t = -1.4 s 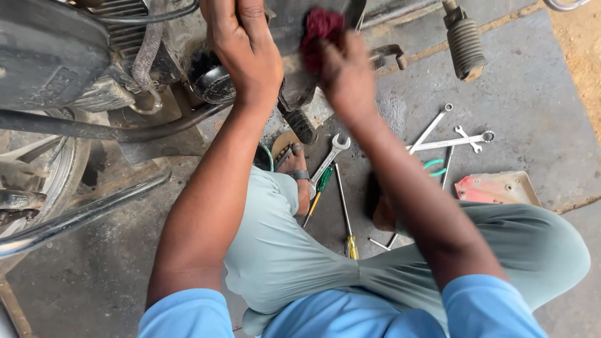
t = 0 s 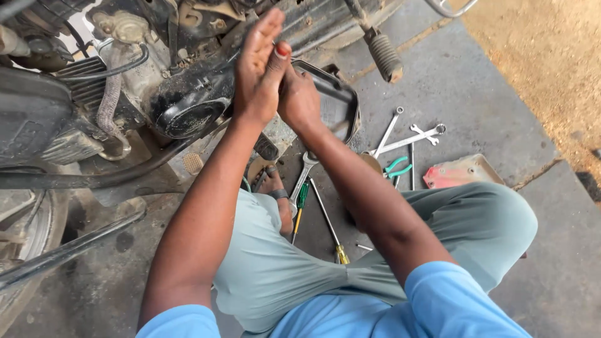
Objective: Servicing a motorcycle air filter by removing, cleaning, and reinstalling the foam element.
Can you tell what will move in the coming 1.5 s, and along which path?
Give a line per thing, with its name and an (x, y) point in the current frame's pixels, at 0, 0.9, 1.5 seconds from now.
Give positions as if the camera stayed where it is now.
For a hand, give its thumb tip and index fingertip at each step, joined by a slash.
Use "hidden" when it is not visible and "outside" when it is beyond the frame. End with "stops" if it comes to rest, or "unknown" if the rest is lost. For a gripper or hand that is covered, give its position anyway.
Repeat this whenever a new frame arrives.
maroon cleaning rag: hidden (288, 35) (262, 58)
black plastic side cover: (326, 99) (304, 69) (289, 48)
left hand: (285, 56)/(274, 14) (273, 61)/(286, 81) (213, 46)/(244, 54)
right hand: (279, 80)/(283, 68) (285, 71)/(274, 46) (272, 93)/(264, 68)

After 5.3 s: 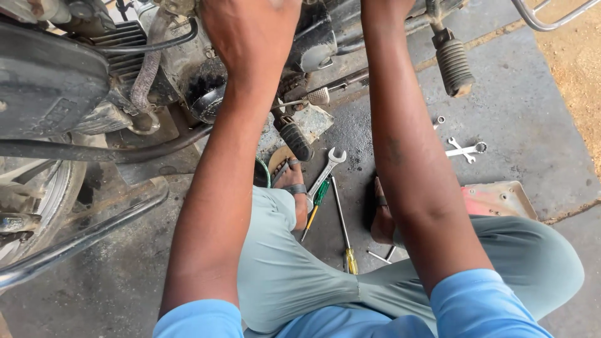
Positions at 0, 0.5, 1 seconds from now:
maroon cleaning rag: hidden (352, 47) (365, 52)

